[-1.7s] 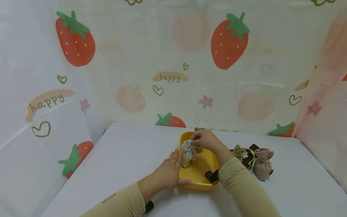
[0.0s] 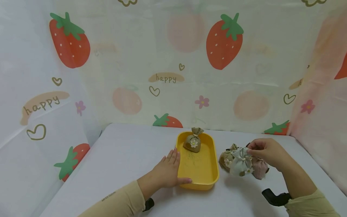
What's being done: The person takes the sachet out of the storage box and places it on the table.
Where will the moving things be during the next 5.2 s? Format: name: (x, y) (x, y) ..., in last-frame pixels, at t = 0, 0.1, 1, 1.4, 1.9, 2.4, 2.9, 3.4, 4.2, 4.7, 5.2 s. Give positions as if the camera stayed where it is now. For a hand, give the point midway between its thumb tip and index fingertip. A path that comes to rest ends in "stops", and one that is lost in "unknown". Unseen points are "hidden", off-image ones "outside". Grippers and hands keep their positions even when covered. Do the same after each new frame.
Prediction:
white cloth sachet with flower: (241, 163) (244, 165) (247, 169) (247, 169) (246, 166) stops
right hand: (239, 148) (241, 150) (247, 155) (244, 153) (239, 139) (220, 128) (206, 124) (199, 124) (196, 127) (194, 130) (193, 130)

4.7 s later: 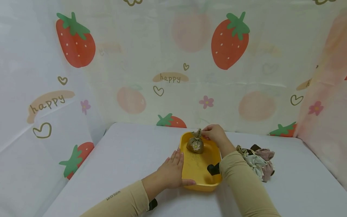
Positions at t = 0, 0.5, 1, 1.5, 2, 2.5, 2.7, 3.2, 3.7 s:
olive-brown cloth sachet with daisy: (196, 143) (198, 144) (204, 138) (228, 142) (253, 156) (270, 175) (274, 181) (275, 186) (274, 183)
right hand: (197, 131) (196, 130) (205, 123) (229, 126) (254, 140) (270, 156) (274, 162) (272, 168) (271, 161)

